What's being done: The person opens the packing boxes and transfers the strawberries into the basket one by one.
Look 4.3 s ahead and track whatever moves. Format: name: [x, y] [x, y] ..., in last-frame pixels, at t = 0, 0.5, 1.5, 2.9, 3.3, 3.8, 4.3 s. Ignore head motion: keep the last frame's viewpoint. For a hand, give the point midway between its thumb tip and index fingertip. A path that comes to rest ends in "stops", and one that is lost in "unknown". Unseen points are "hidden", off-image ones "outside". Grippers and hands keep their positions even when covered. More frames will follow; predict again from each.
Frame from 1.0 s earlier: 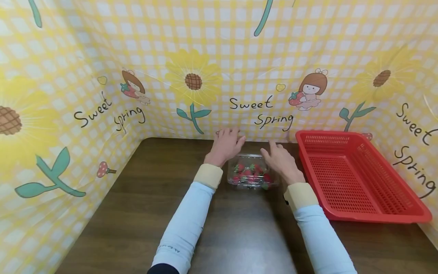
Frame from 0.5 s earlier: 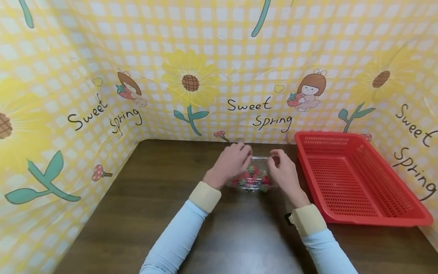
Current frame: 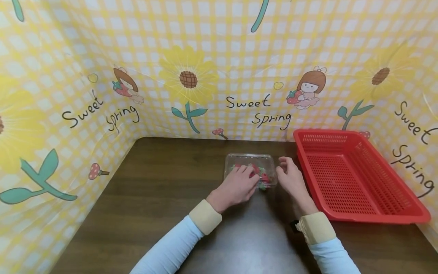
right hand: [271, 162] [269, 178] [267, 180] stops

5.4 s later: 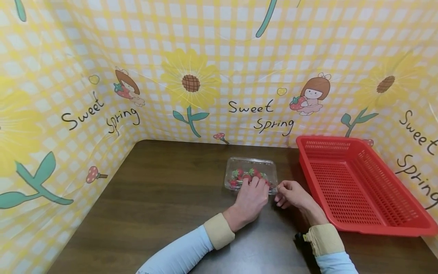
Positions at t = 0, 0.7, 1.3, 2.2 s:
left hand: [255, 189] [257, 186] [260, 175] [255, 142]

